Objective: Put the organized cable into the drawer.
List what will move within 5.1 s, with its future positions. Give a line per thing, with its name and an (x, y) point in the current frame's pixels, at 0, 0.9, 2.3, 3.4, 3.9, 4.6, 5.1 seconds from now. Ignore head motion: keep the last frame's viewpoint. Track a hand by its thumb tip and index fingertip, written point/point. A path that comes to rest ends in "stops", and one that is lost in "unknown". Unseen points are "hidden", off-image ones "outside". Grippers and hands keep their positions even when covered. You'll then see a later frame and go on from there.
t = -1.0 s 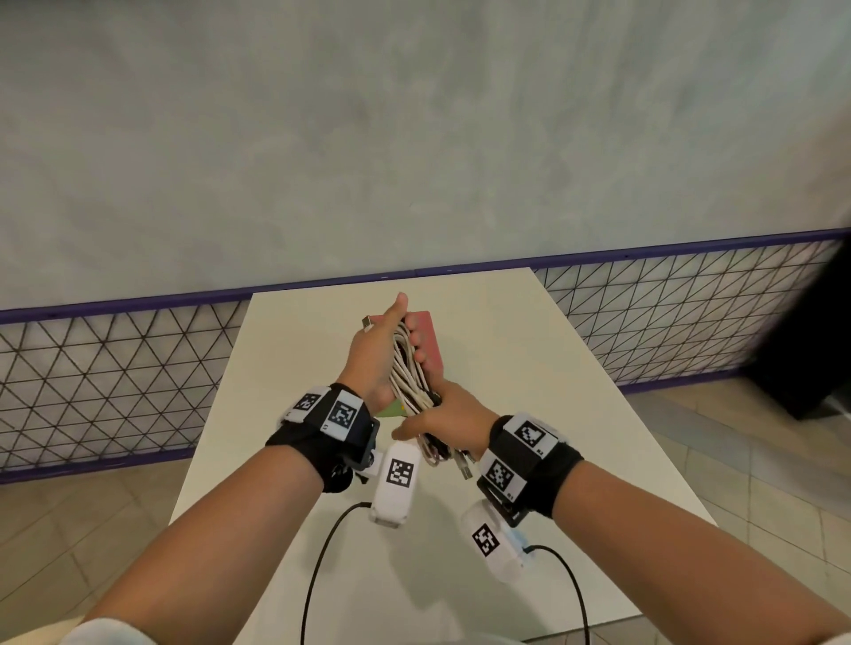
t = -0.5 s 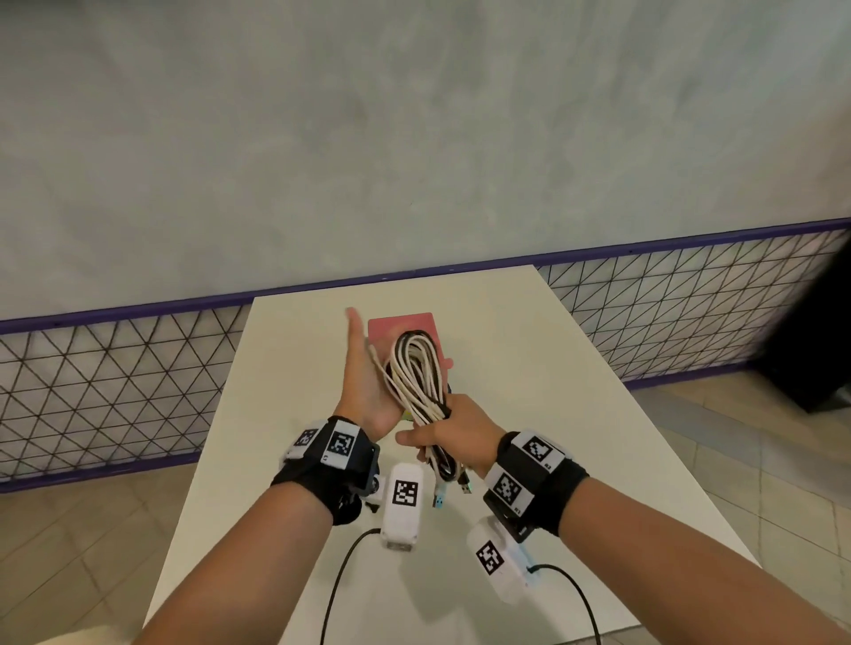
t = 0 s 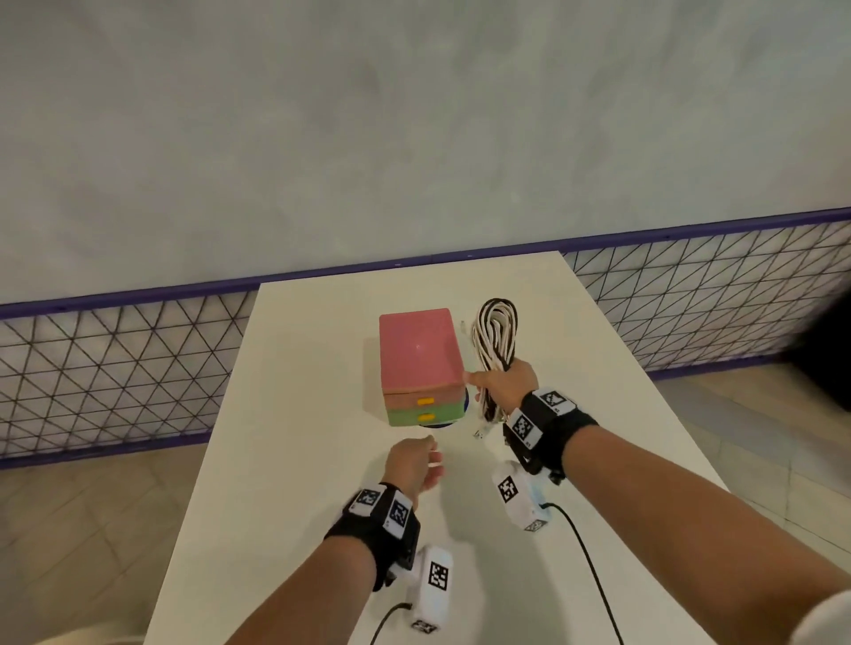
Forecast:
coiled black and white cable bundle: (495, 348) (476, 344) (447, 429) (481, 414) (444, 442) (421, 443) (428, 429)
left hand: (431, 440)/(437, 449) (432, 443)/(437, 452) (398, 376)/(406, 361) (395, 391)/(405, 365) (394, 389)/(405, 364) (389, 393)/(406, 367) (389, 393)/(406, 365)
right hand: (458, 374)/(478, 378) (460, 373)/(477, 363) (432, 470)/(442, 442) (479, 437)/(498, 430) (437, 448)/(445, 454) (408, 412)/(415, 417) (427, 457)/(427, 441)

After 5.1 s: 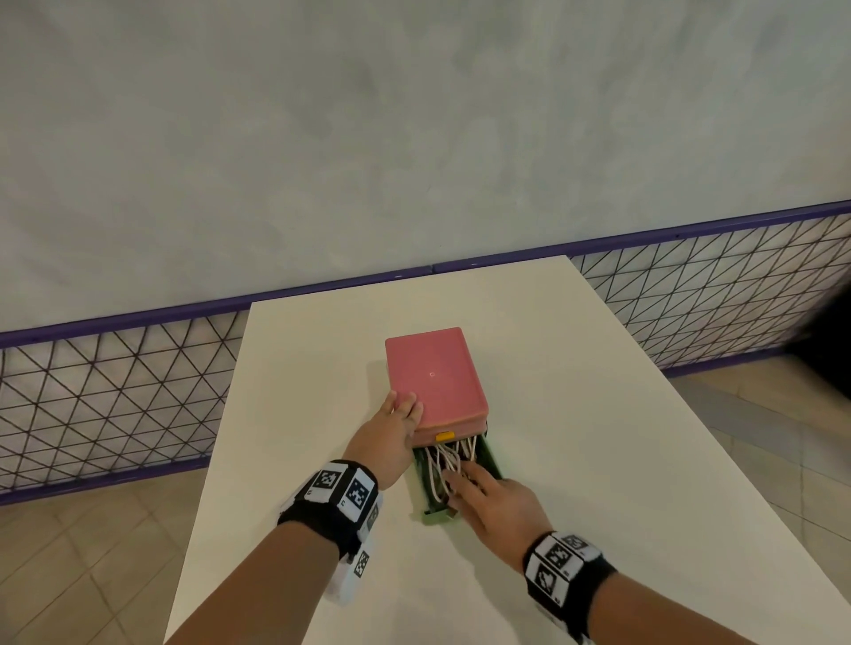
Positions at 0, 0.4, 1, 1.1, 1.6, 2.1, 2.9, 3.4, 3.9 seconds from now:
coiled black and white cable bundle: (449, 467) (445, 475) (446, 472) (448, 466) (450, 466) (448, 465) (429, 455) (433, 448) hidden
green plastic drawer: (452, 481) (452, 481) (452, 481) (452, 481) (452, 481) (452, 481) (453, 474) (452, 457) (458, 453)
right hand: (451, 501)/(448, 480) (456, 519)/(443, 459) (439, 531)/(443, 500) (429, 520)/(435, 495) (449, 544)/(431, 502) (464, 551)/(423, 505) (451, 500)/(441, 484) (456, 462)/(452, 471) (448, 452)/(447, 463)

